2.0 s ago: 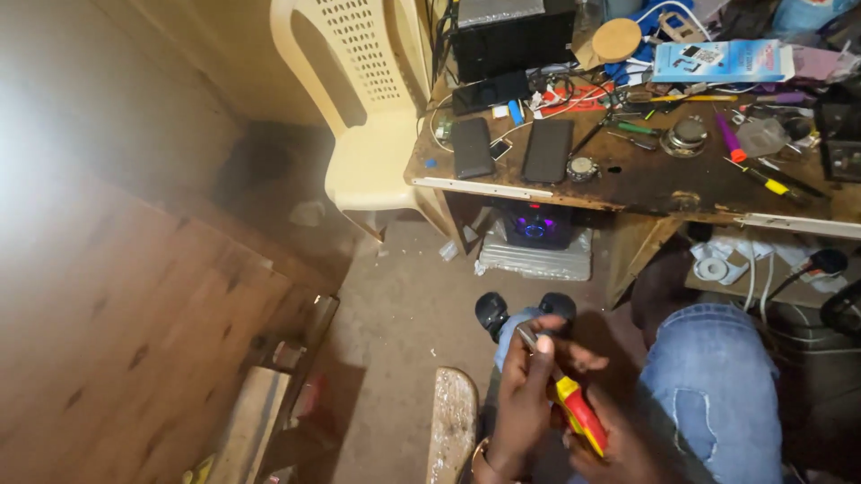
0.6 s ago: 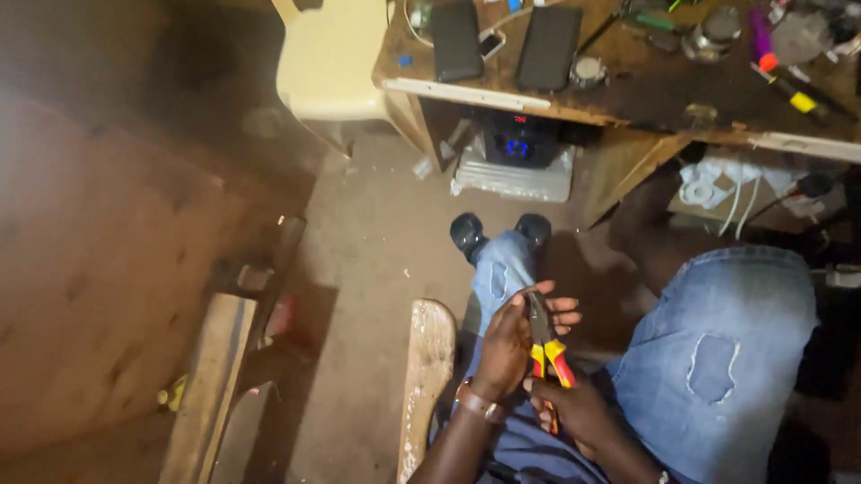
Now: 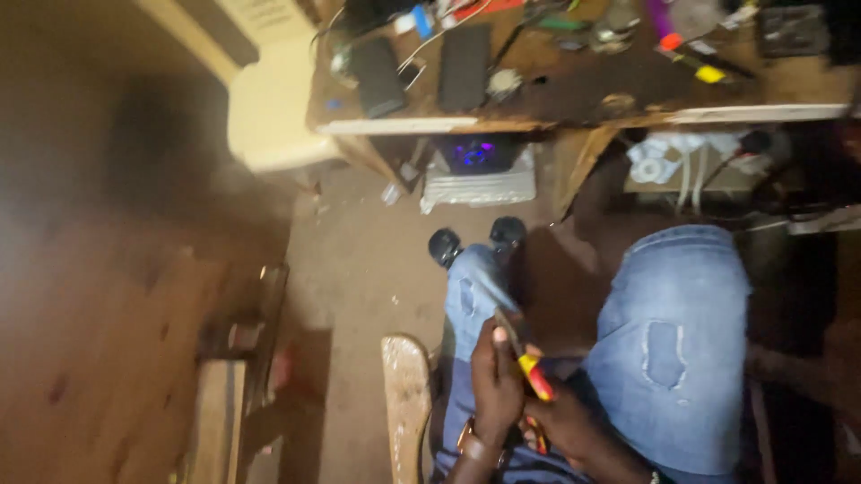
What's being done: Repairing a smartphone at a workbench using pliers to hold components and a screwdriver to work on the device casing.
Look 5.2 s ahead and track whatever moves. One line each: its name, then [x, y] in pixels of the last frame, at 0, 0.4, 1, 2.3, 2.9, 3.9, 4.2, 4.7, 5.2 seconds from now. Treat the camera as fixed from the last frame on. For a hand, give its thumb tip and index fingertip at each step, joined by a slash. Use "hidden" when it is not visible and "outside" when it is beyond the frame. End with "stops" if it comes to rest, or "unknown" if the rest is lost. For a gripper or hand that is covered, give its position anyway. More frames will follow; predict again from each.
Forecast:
red and yellow pliers: [527, 363] [528, 378] [506, 285] [566, 106] [574, 146] [566, 149] [574, 126] [579, 106] [560, 101]
green-handled screwdriver: [561, 23] [561, 23] [561, 23] [561, 23] [630, 64] [612, 71] [613, 67] [645, 35] [649, 27]
left hand: [496, 332]/[521, 321] [528, 383]/[552, 382] [520, 270]/[516, 275] [602, 130]/[587, 146] [592, 172]/[585, 181] [579, 175]/[578, 183] [584, 156]/[588, 165] [590, 141]/[588, 146] [574, 149]/[567, 162]
right hand: [512, 400]/[507, 388] [513, 411]/[512, 377] [520, 368]/[534, 335] outside [628, 16]/[616, 53] [611, 42]/[599, 51] [612, 43]/[600, 50] [620, 22]/[618, 20] [608, 65]/[610, 50]

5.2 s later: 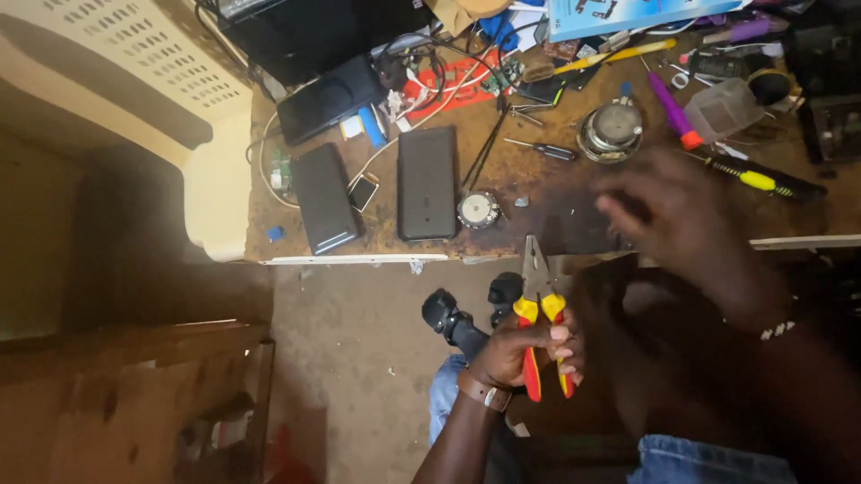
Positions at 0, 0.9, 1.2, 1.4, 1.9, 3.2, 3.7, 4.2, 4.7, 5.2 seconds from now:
red and yellow pliers: [540, 308] [551, 322] [545, 324] [538, 323] [544, 317] [576, 144] stops
dark gray phone with silver edge: [324, 199] [324, 199] [324, 199] [324, 199] [324, 199] [321, 176] [308, 242] outside outside outside
green-handled screwdriver: [658, 164] [676, 164] stops
tiny silver screw: [572, 211] [595, 221] [605, 225] [611, 228] [618, 265] outside [519, 391] outside outside outside
left hand: [566, 333]/[559, 343] [565, 360]/[626, 306] [560, 363]/[621, 309] [553, 361]/[616, 303] [559, 356]/[614, 300] [346, 192]/[305, 191] [301, 245]/[337, 215] outside outside outside
right hand: [603, 205]/[603, 183] [579, 219]/[586, 220] [586, 208]/[590, 210] [620, 225]/[613, 233] [623, 253]/[621, 284] outside [532, 390]/[525, 388] outside outside outside

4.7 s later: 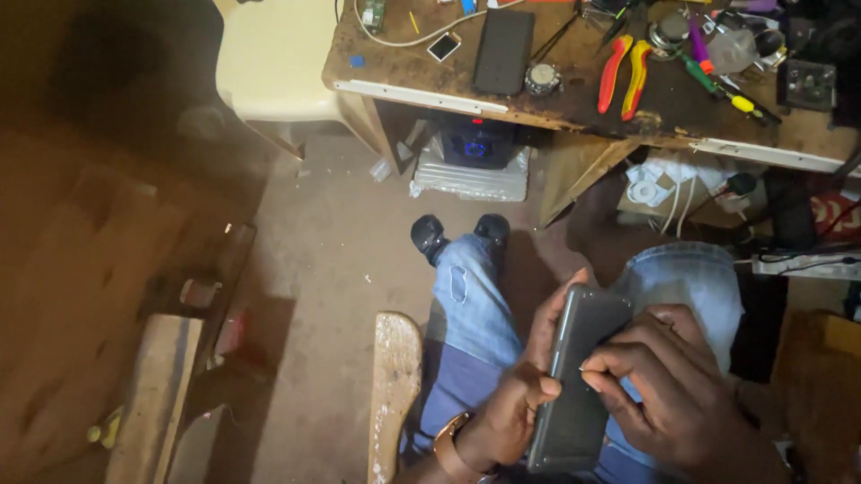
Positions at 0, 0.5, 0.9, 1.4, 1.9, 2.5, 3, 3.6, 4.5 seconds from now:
dark gray phone with silver edge: [579, 379] [576, 407] [568, 402] [568, 407] [578, 397] [585, 394] [566, 298] [547, 156] [559, 161]
tiny silver screw: [581, 368] [583, 389] hidden hidden hidden [570, 384] hidden hidden hidden
left hand: [553, 380]/[586, 279] [577, 397]/[589, 292] [552, 394]/[590, 296] [560, 395]/[601, 300] [554, 402]/[588, 301] [559, 400]/[588, 301] [547, 285]/[546, 229] [526, 172]/[533, 149] [532, 175]/[531, 142]
right hand: [591, 374]/[597, 373] [589, 397]/[601, 394] [583, 393]/[586, 390] [595, 392]/[588, 383] [584, 396]/[599, 351] [595, 362]/[591, 277] unknown

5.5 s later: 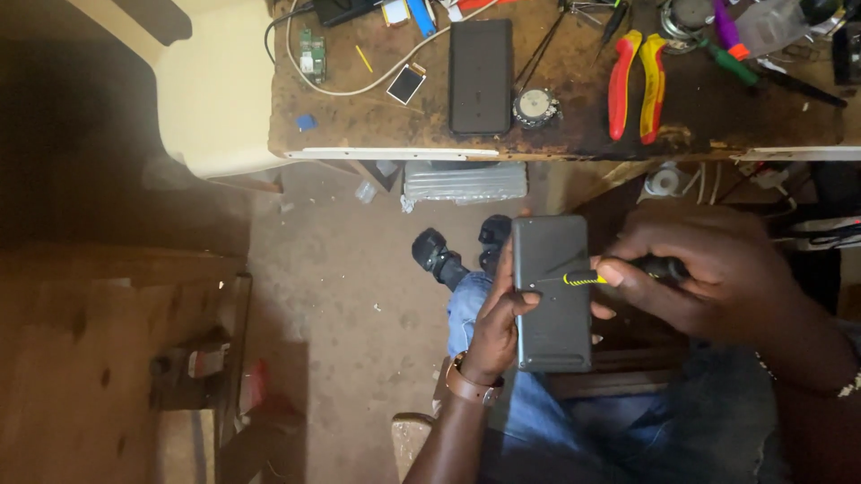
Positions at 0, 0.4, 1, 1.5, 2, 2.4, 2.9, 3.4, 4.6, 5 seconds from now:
yellow and black screwdriver: [619, 274] [610, 278] [609, 279] [606, 281] [607, 282] [612, 281] [609, 286] [608, 285] [602, 290] [601, 292]
right hand: [600, 269]/[603, 274] [583, 277]/[592, 294] [582, 276]/[593, 297] [580, 278]/[590, 298] [581, 283]/[588, 287] [586, 279]/[592, 288] [579, 283]/[593, 288] [583, 284]/[594, 288] [576, 291]/[587, 294] [576, 296]/[584, 296]

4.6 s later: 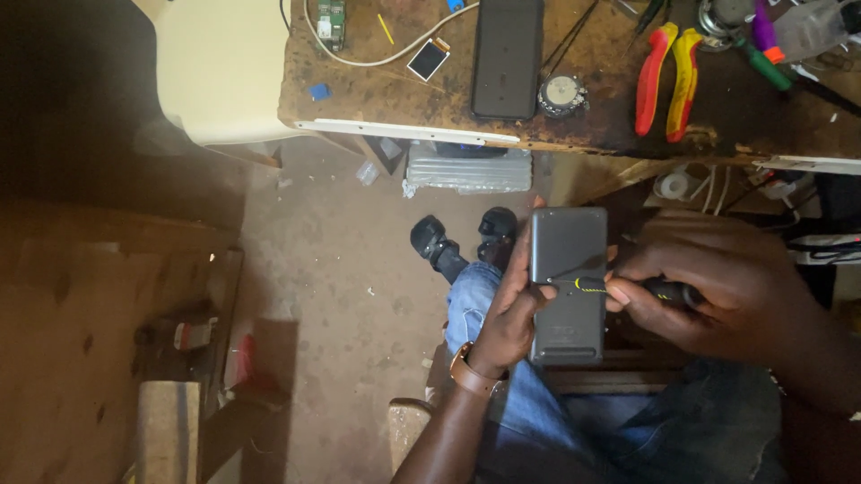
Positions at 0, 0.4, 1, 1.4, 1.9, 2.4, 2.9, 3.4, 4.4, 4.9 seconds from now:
yellow and black screwdriver: [632, 288] [629, 289] [629, 290] [627, 293] [623, 299] [624, 304] [615, 300] [623, 300] [608, 301] [617, 304]
left hand: [555, 282]/[538, 199] [552, 282]/[537, 206] [551, 282]/[535, 202] [552, 284]/[539, 201] [550, 279]/[537, 202] [547, 281]/[532, 200] [548, 280]/[523, 202] [548, 281]/[517, 205] [541, 276]/[505, 208] [547, 282]/[511, 212]
right hand: [606, 287]/[616, 291] [605, 291]/[612, 292] [607, 290]/[616, 291] [601, 296]/[609, 294] [592, 305]/[607, 295] [606, 330]/[600, 304] [603, 335]/[607, 299] [611, 329]/[606, 300] [632, 333]/[580, 295] [603, 338]/[597, 291]

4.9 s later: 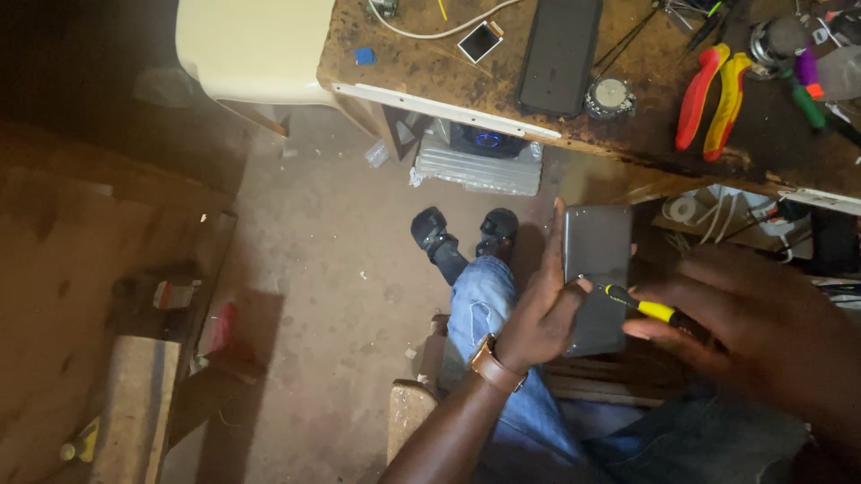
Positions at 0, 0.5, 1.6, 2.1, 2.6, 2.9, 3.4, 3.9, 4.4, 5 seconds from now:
dark gray phone with silver edge: [596, 278] [590, 275] [585, 275] [583, 275] [582, 275] [571, 274] [562, 273] [568, 278] [584, 290] [587, 291]
yellow and black screwdriver: [654, 309] [659, 290] [658, 279] [657, 278] [629, 278] [652, 284] [637, 288] [628, 294] [656, 311] [649, 308]
left hand: [586, 280]/[556, 206] [580, 277]/[549, 202] [577, 277]/[543, 203] [574, 277]/[540, 203] [577, 279]/[547, 203] [563, 275]/[547, 188] [532, 248]/[547, 190] [536, 249]/[541, 189] [558, 260]/[573, 200] [568, 261]/[580, 203]
right hand: [635, 341]/[634, 295] [636, 312]/[649, 287] [644, 302]/[640, 274] [639, 297]/[641, 268] [639, 304]/[665, 290] [656, 307]/[635, 272] [664, 300]/[604, 265] [678, 319]/[617, 288] [672, 338]/[642, 300] [673, 343]/[646, 315]

